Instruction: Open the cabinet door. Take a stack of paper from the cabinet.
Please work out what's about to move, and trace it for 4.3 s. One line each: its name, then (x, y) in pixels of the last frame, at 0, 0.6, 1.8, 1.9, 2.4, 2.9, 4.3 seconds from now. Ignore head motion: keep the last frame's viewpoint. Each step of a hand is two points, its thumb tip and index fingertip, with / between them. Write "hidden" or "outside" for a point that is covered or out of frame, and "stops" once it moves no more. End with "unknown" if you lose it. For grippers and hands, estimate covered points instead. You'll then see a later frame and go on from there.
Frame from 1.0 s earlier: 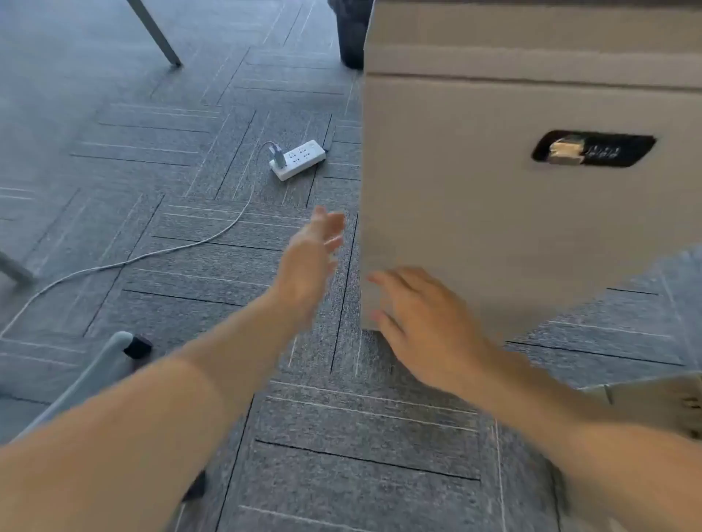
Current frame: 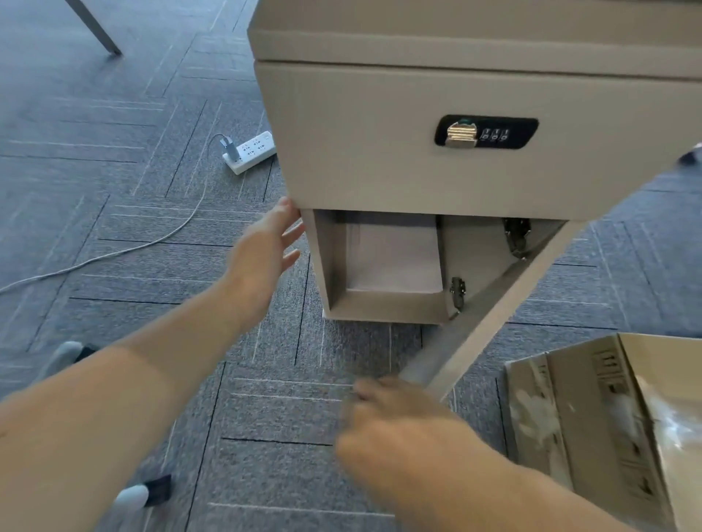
beige cabinet door: (491, 315) (508, 395) (526, 316) stops
stack of white paper: (392, 255) (392, 255) (392, 255) (392, 255) (388, 253) (390, 253) (416, 273)
left hand: (284, 199)/(306, 191) (316, 220)/(315, 216) (361, 274)/(351, 273) (360, 275)/(351, 274) (363, 262)/(354, 270) (368, 267)/(365, 261) (373, 304)/(369, 280)
right hand: (369, 436)/(384, 449) (427, 377)/(449, 370) (408, 270)/(425, 264) (406, 271)/(430, 263) (403, 273)/(425, 273) (407, 269)/(419, 276) (439, 307)/(445, 289)

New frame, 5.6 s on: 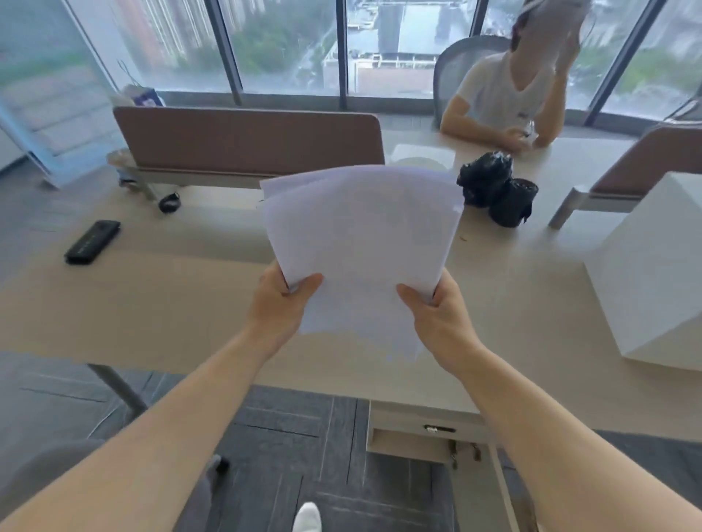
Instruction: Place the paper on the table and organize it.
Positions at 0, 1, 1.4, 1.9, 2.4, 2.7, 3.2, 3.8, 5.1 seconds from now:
stack of white paper: (360, 255) (292, 240) (287, 241) (293, 241) (292, 237) (295, 239) (306, 245) (338, 271) (341, 264)
left hand: (316, 278)/(317, 263) (274, 253)/(264, 231) (263, 212)/(228, 171) (271, 219)/(274, 175) (262, 235)/(264, 218) (268, 240)/(267, 226) (272, 262)/(274, 245) (311, 266)/(309, 265) (312, 258)/(304, 259)
right hand: (402, 287)/(405, 257) (309, 255)/(321, 235) (307, 251)/(307, 232) (312, 251)/(309, 232) (317, 238)/(316, 233) (319, 245)/(315, 233) (327, 260)/(326, 255) (360, 269)/(367, 269) (365, 265)/(372, 266)

